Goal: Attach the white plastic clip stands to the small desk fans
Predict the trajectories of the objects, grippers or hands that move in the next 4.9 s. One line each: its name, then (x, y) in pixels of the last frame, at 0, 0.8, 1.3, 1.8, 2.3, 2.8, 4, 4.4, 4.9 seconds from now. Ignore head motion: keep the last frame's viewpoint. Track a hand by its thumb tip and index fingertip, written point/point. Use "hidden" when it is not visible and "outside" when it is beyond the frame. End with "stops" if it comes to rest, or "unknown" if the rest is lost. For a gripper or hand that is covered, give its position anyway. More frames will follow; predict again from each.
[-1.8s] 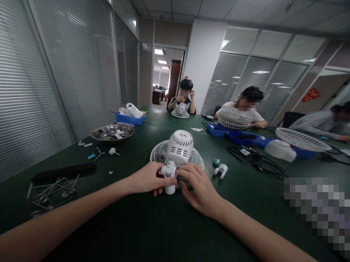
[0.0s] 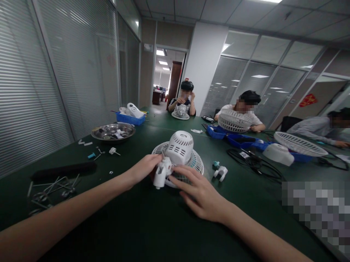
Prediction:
white desk fan head with grille: (178, 156) (178, 155) (178, 156) (177, 154) (179, 156) (181, 157) (174, 143) stops
white plastic forked stand joint: (221, 172) (221, 172) (221, 172) (221, 172) (221, 172) (221, 172) (208, 172) (201, 173) (185, 184)
left hand: (166, 156)/(166, 167) (163, 165)/(158, 159) (156, 151)/(156, 142) (153, 150)/(155, 142) (157, 151)/(157, 145) (163, 154)/(166, 157) (162, 164)/(164, 155) (176, 179)/(182, 170) (180, 189)/(186, 183)
right hand: (186, 193)/(170, 180) (182, 197)/(167, 191) (181, 197)/(167, 191) (181, 197)/(167, 191) (184, 193)/(175, 189) (220, 161)/(221, 160) (211, 178)/(207, 172) (208, 180)/(202, 174) (207, 172)/(204, 162)

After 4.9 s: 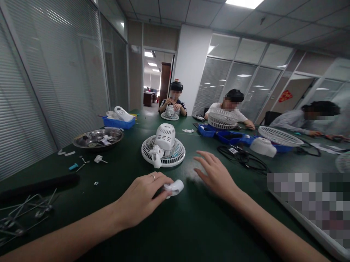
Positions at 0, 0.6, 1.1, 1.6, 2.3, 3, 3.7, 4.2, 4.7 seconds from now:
white desk fan head with grille: (164, 146) (164, 146) (165, 146) (161, 142) (181, 84) (184, 100) (166, 142) (167, 147) (167, 147)
white plastic forked stand joint: (174, 188) (171, 200) (170, 199) (169, 200) (172, 198) (169, 200) stops
left hand: (169, 194)/(175, 186) (171, 212)/(170, 204) (170, 213)/(170, 200) (167, 214)/(168, 200) (170, 215)/(167, 201) (175, 149)/(175, 144) (145, 182)/(154, 181) (150, 175)/(159, 173) (155, 189)/(159, 189)
right hand: (198, 172)/(194, 162) (180, 164)/(179, 167) (180, 161)/(186, 164) (172, 147)/(178, 151) (189, 91)/(197, 96) (195, 107)/(205, 113) (171, 153)/(180, 155) (169, 178)/(169, 174) (168, 188)/(177, 194)

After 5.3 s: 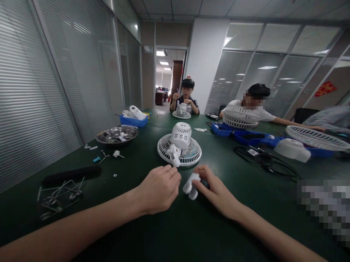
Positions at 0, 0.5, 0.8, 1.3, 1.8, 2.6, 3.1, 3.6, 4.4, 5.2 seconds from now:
white plastic forked stand joint: (191, 186) (193, 185) (192, 185) (186, 177) (185, 174) (186, 180) (186, 186) (189, 186) (187, 186) (182, 182)
small teal knob: hidden hidden hidden (198, 181) (201, 178) (207, 172) (205, 170) hidden hidden hidden
left hand: (179, 185)/(178, 185) (190, 201)/(189, 195) (189, 198)/(190, 194) (181, 176)/(184, 178) (177, 167)/(178, 176) (180, 175)/(181, 178) (179, 181)/(183, 179) (181, 193)/(186, 184) (180, 180)/(182, 182) (170, 180)/(174, 181)
right hand: (194, 181)/(195, 176) (200, 185)/(199, 176) (196, 187)/(197, 179) (195, 188)/(194, 172) (195, 182)/(195, 179) (208, 178)/(196, 168) (201, 172)/(199, 162) (201, 178)/(194, 170) (200, 173)/(195, 169) (194, 190)/(188, 186)

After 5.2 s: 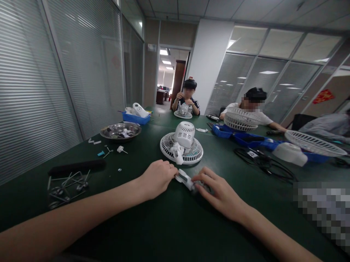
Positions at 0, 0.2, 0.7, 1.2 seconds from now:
left hand: (174, 178)/(178, 179) (171, 176)/(175, 178) (178, 175)/(178, 172) (173, 179)/(184, 176)
right hand: (198, 188)/(193, 184) (203, 182)/(195, 179) (196, 189)/(184, 175) (197, 198)/(187, 194)

